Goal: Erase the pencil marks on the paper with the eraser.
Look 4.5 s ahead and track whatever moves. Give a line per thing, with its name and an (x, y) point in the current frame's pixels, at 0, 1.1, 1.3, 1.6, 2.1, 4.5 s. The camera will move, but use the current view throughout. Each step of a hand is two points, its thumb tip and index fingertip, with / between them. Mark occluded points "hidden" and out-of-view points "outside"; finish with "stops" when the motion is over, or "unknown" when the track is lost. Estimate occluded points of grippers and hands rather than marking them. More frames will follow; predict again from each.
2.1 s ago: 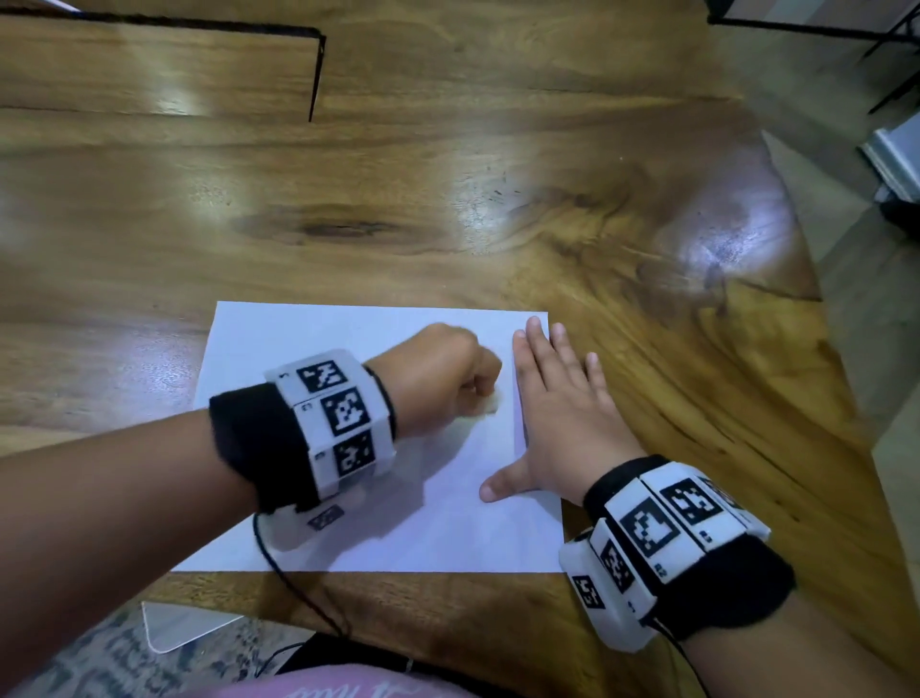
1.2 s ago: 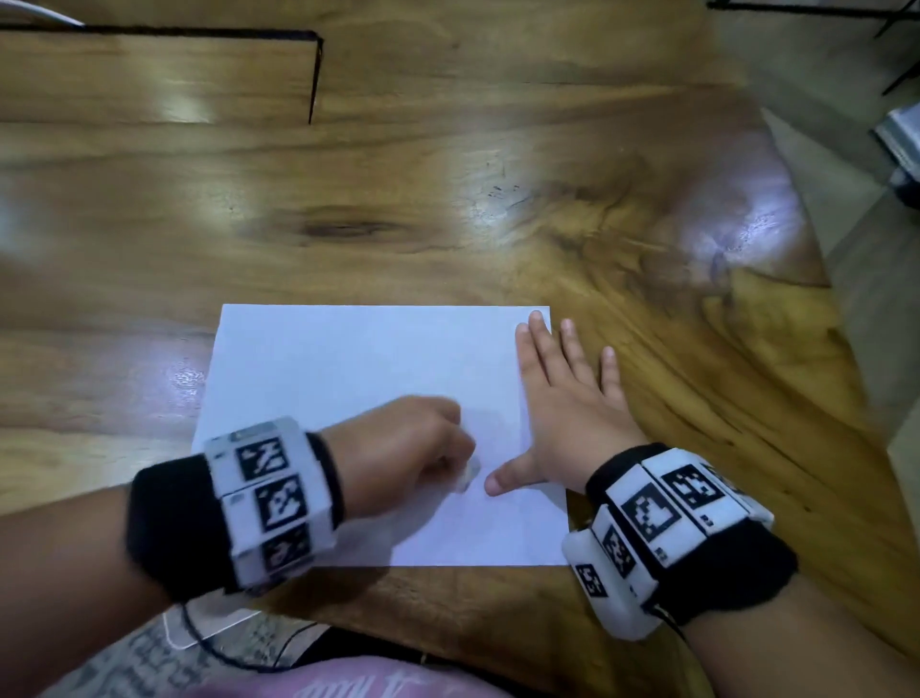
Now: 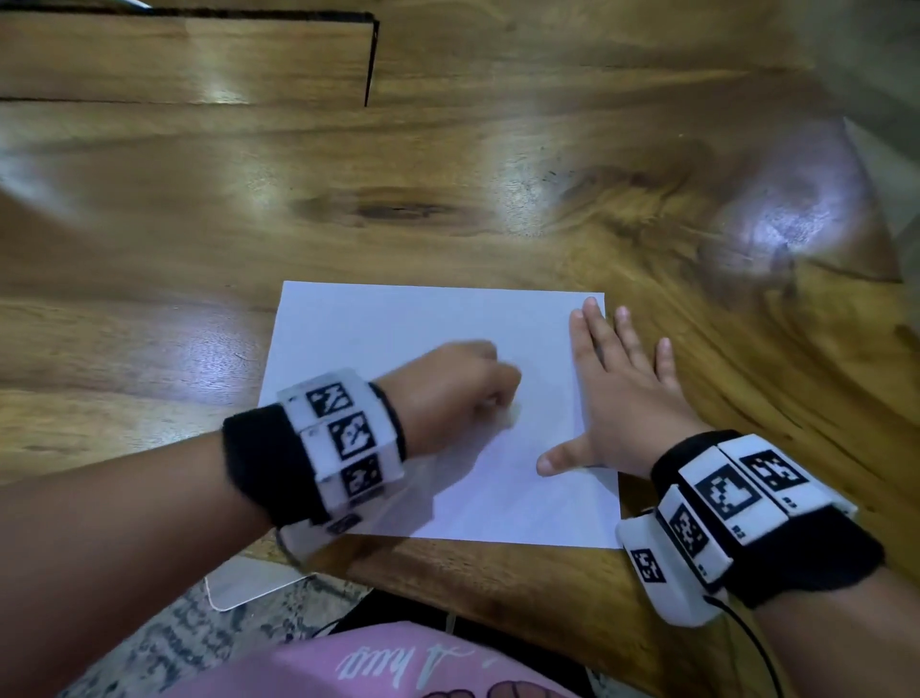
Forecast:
white eraser: (506, 414) (499, 500) (530, 420) (494, 504) (488, 511) (517, 531)
left hand: (506, 405)/(497, 411) (503, 490)/(484, 490) (543, 413)/(518, 423) (495, 476)/(492, 468) (489, 483)/(484, 491) (517, 490)/(518, 480)
right hand: (525, 473)/(579, 310) (555, 492)/(595, 326) (555, 490)/(594, 325) (554, 491)/(596, 326) (555, 490)/(595, 327) (569, 521)/(584, 341)

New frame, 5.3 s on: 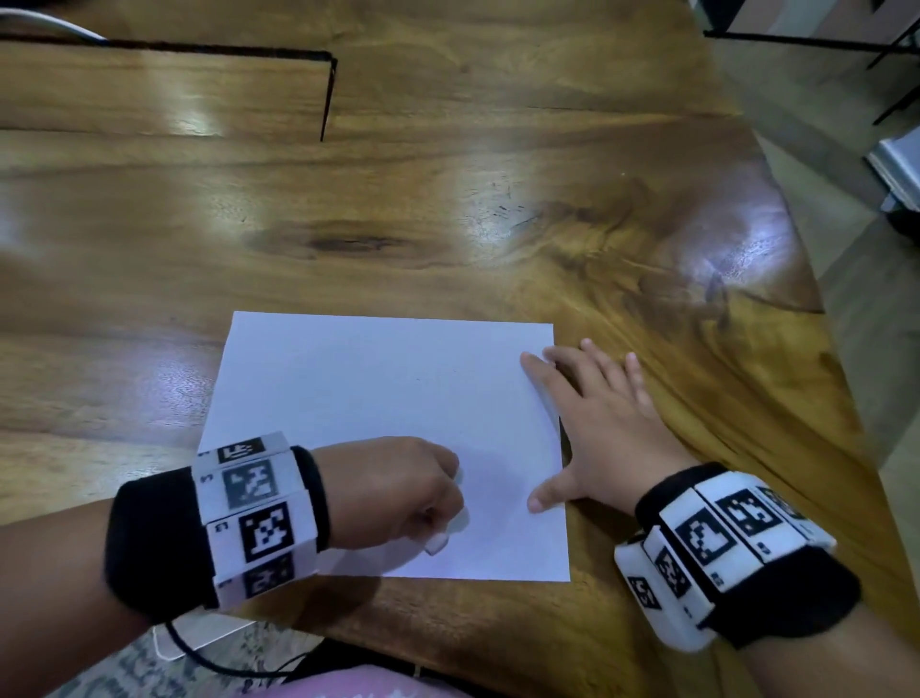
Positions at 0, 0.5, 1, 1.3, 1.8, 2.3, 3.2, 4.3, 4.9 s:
white eraser: (492, 435) (507, 363) (502, 412) (508, 357) (510, 352) (449, 374) (492, 357) (476, 473) (500, 482)
right hand: (518, 507)/(524, 345) (514, 513)/(529, 339) (515, 516)/(527, 340) (513, 518)/(528, 340) (515, 519)/(528, 339) (515, 517)/(529, 342) (499, 511)/(510, 343) (509, 528)/(549, 363) (511, 541)/(549, 368)

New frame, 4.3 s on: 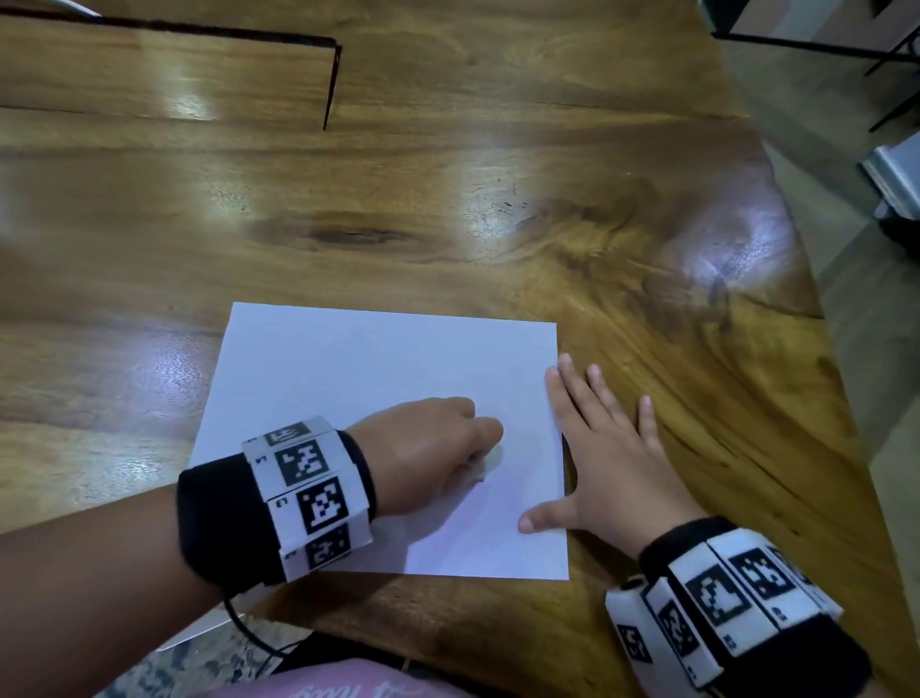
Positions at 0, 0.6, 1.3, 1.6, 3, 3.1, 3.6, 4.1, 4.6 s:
white eraser: (477, 471) (501, 480) (516, 431) (510, 401) (493, 408) (494, 435) (513, 429) (523, 490) (474, 555)
left hand: (477, 467)/(469, 473) (495, 462)/(479, 468) (515, 425)/(506, 427) (509, 398)/(504, 396) (493, 399)/(487, 396) (492, 426)/(479, 428) (515, 417)/(507, 426) (519, 479)/(506, 481) (478, 544)/(453, 554)
right hand: (509, 526)/(552, 362) (511, 539)/(552, 367) (510, 549)/(555, 370) (511, 551)/(555, 370) (509, 546)/(533, 369) stops

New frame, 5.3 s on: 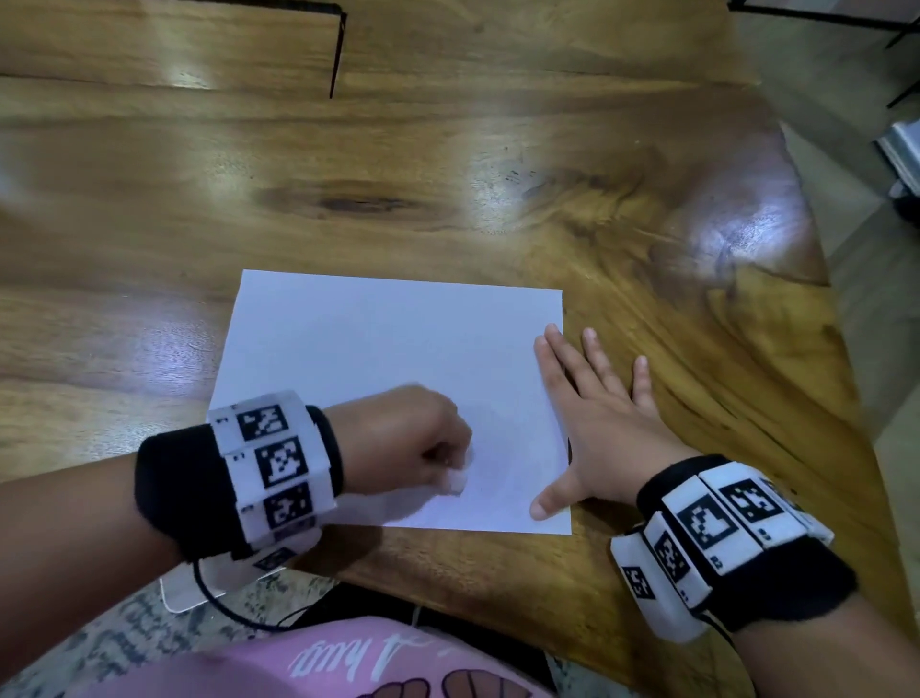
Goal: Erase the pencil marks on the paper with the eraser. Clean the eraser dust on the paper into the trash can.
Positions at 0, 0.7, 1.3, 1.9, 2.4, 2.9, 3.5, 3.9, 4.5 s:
white eraser: (451, 481) (525, 435) (533, 461) (478, 396) (466, 477) (457, 459) (426, 442) (408, 215) (408, 209)
left hand: (461, 473)/(449, 469) (533, 428)/(528, 426) (535, 444)/(527, 446) (488, 384)/(488, 370) (471, 460)/(464, 465) (458, 447)/(450, 465) (419, 420)/(430, 420) (415, 213)/(404, 203) (394, 223)/(377, 217)
right hand: (524, 525)/(540, 339) (524, 527)/(538, 339) (526, 526)/(540, 339) (507, 477)/(534, 316) (506, 477)/(534, 317) (506, 476)/(534, 318) (508, 471)/(533, 316) (488, 435)/(516, 315) (516, 323)/(547, 278)

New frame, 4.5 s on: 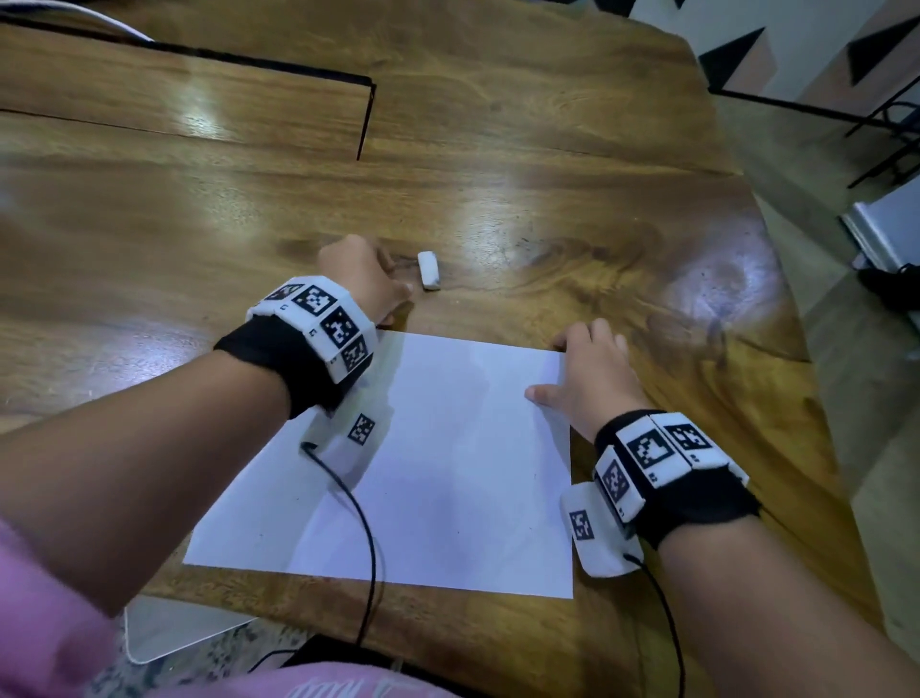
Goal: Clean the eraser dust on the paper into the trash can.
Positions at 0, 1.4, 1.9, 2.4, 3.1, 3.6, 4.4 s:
white sheet of paper: (402, 452) (452, 437) (436, 481) (348, 555) (24, 683) outside (137, 688)
left hand: (415, 283)/(401, 277) (302, 376)/(299, 370) (265, 461)/(266, 469) (138, 641)/(189, 555) outside outside outside
right hand: (525, 382)/(555, 340) (591, 385)/(582, 371) (569, 387)/(560, 378) (466, 405)/(455, 398) (203, 514)/(151, 500) (37, 612)/outside (184, 561)/(163, 565)

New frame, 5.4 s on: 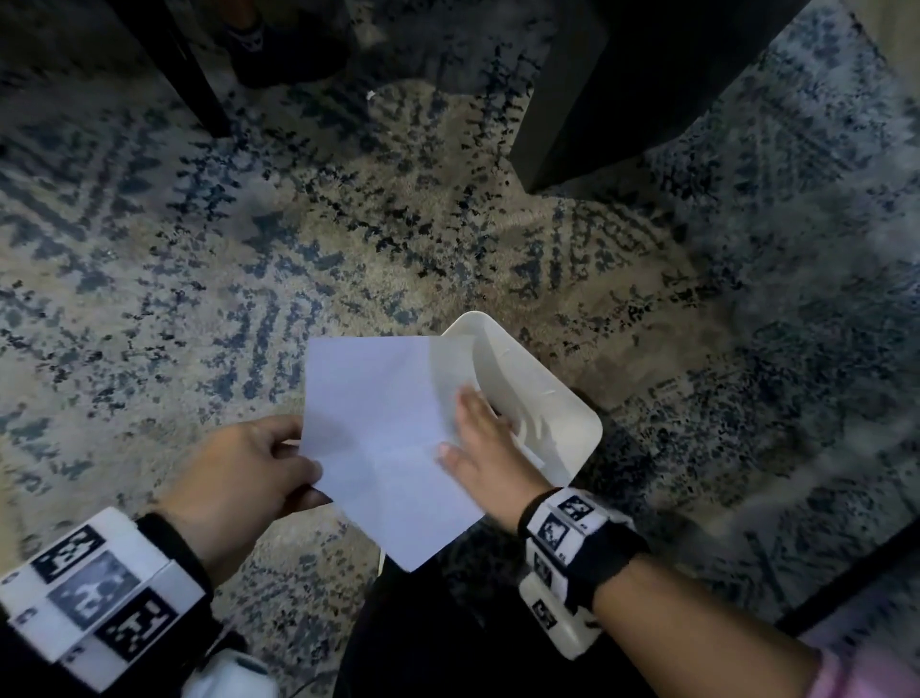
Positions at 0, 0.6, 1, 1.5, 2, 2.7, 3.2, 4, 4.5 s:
white sheet of paper: (405, 439) (413, 432) (409, 442) (402, 467) (389, 462) (377, 441) (366, 442) (403, 459) (379, 467)
left hand: (319, 468)/(346, 434) (331, 470)/(366, 435) (329, 481)/(370, 441) (326, 490)/(364, 447) (286, 488)/(337, 444) (283, 467)/(323, 413) (268, 471)/(311, 412) (317, 476)/(371, 426) (293, 471)/(347, 433)
right hand: (436, 444)/(454, 387) (334, 477)/(336, 386) (385, 440)/(406, 360) (391, 433)/(413, 358) (388, 467)/(395, 395) (491, 474)/(495, 431) (497, 435)/(512, 395) (379, 466)/(381, 395) (483, 447)/(484, 423)

